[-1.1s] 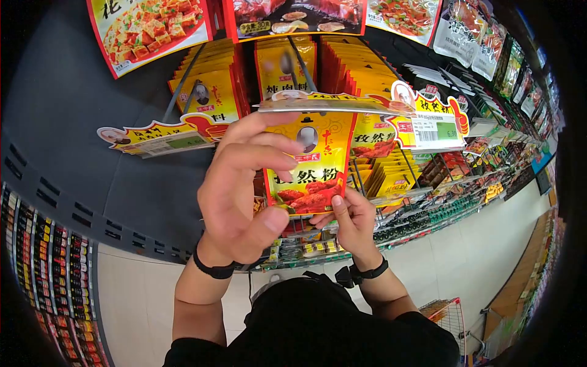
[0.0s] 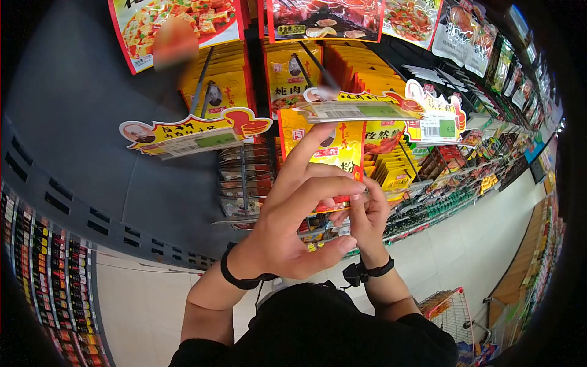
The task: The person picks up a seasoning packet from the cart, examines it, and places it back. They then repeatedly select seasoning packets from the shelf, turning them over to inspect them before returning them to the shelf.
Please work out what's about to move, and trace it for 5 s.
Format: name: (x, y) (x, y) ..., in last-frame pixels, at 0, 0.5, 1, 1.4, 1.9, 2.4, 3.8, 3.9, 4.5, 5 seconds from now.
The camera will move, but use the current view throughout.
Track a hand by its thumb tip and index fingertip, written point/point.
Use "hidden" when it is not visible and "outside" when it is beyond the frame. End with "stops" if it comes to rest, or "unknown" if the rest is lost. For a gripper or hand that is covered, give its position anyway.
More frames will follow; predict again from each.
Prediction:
yellow and red cumin powder packet: (325, 154) (316, 159) (328, 163) (330, 161) (370, 187) (388, 165) (400, 150) (400, 153) (396, 154) (396, 158)
yellow thumbs-up price tag marked 4.60: (358, 108) (355, 121) (356, 114) stops
yellow thumbs-up price tag marked 6.30: (433, 120) (433, 120) (433, 120) (433, 120) (433, 120) (433, 120) (440, 120) (445, 125) (470, 134) (465, 123)
left hand: (349, 239)/(352, 182) (359, 244)/(366, 194) (346, 307)/(349, 295) (332, 313)/(333, 301) (331, 324)/(334, 317) (357, 315)/(360, 308) (421, 201)/(403, 135) (424, 209)/(410, 134) (458, 221)/(449, 123) (452, 212)/(435, 116)
right hand: (354, 192)/(353, 173) (351, 192)/(352, 175) (346, 198)/(352, 181) (345, 205)/(352, 192) (372, 232)/(380, 220) (398, 203)/(401, 190) (414, 181)/(409, 169) (414, 185)/(409, 174) (415, 192)/(409, 183) (418, 201)/(414, 195)

